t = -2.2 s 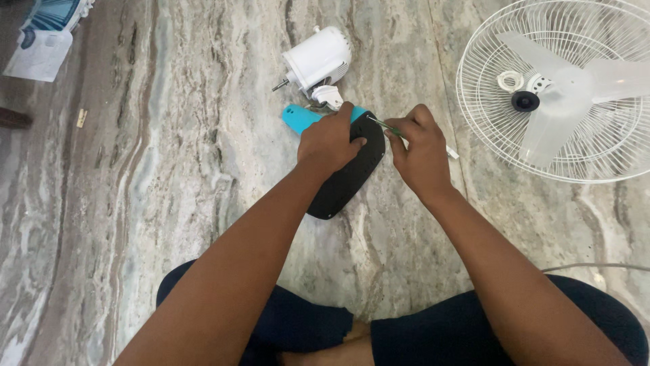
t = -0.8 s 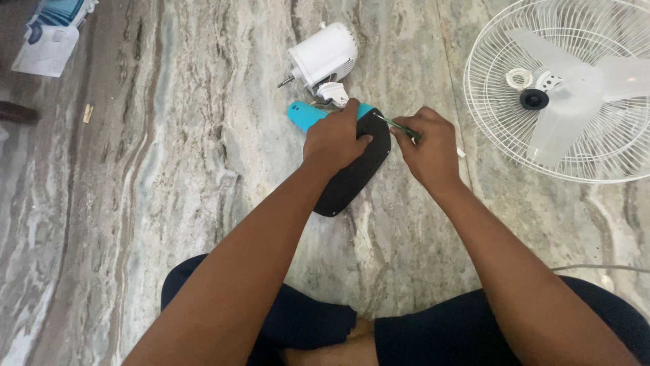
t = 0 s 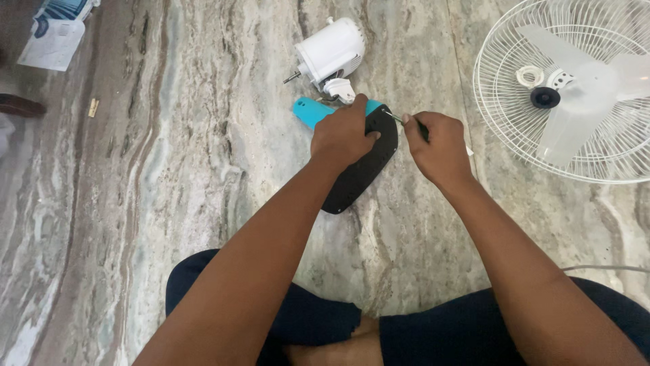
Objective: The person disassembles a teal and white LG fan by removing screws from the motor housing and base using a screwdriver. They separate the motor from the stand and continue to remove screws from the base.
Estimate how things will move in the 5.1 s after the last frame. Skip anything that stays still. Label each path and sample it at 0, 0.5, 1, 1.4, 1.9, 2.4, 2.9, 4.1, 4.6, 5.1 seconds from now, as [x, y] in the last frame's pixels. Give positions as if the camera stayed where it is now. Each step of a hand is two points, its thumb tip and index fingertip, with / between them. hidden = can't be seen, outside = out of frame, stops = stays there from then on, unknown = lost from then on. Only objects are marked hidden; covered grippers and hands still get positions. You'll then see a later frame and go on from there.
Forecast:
green-handled screwdriver: [408, 123] [410, 121] [411, 121] [410, 121] [410, 122] [410, 122] [410, 123] [411, 123] [409, 124] [425, 109]
right hand: [407, 122]/[409, 131] [404, 120]/[408, 116] [408, 125]/[406, 116] [405, 124]/[406, 119] [403, 125]/[406, 121] [408, 122]/[408, 119] [406, 121]/[408, 125] [403, 123]/[406, 118] [404, 127]/[404, 120] [397, 120]/[409, 113]

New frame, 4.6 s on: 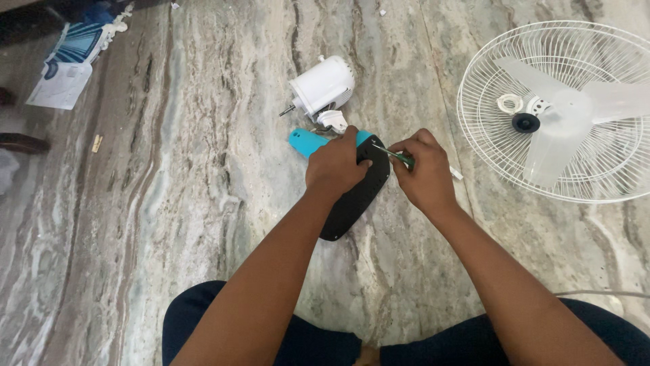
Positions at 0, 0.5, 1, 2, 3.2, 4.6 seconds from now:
green-handled screwdriver: [396, 156] [411, 141] [396, 142] [461, 153] [464, 153] [381, 146]
teal fan base with black bottom: [348, 180] [350, 182] [348, 182] [352, 182] [350, 185] [319, 170]
left hand: [369, 165]/[353, 142] [370, 166]/[354, 141] [371, 167]/[354, 143] [372, 166]/[354, 141] [371, 168]/[354, 140] [306, 168]/[285, 149]
right hand: [392, 158]/[392, 152] [385, 152]/[396, 145] [374, 148]/[382, 141] [456, 171]/[455, 166] [453, 167]/[459, 163] [373, 145]/[370, 138]

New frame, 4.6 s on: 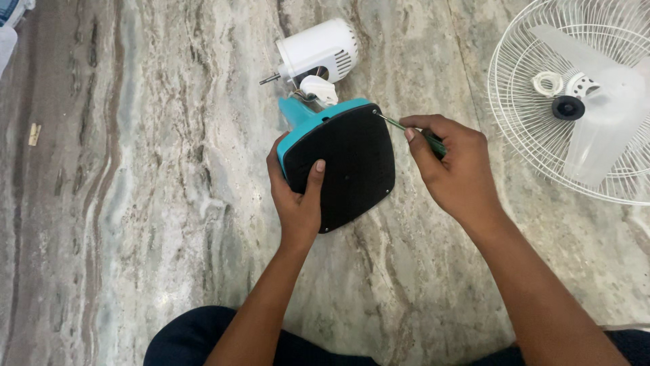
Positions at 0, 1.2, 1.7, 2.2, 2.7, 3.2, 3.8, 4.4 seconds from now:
left hand: [319, 161]/[288, 136] [325, 165]/[297, 137] [327, 166]/[296, 139] [328, 168]/[301, 138] stops
right hand: [409, 133]/[402, 123] [408, 137]/[402, 124] [404, 135]/[401, 127] [409, 140]/[407, 131] [403, 138]/[402, 129] [411, 140]/[407, 130] [407, 138]/[407, 134] [408, 137]/[408, 135]

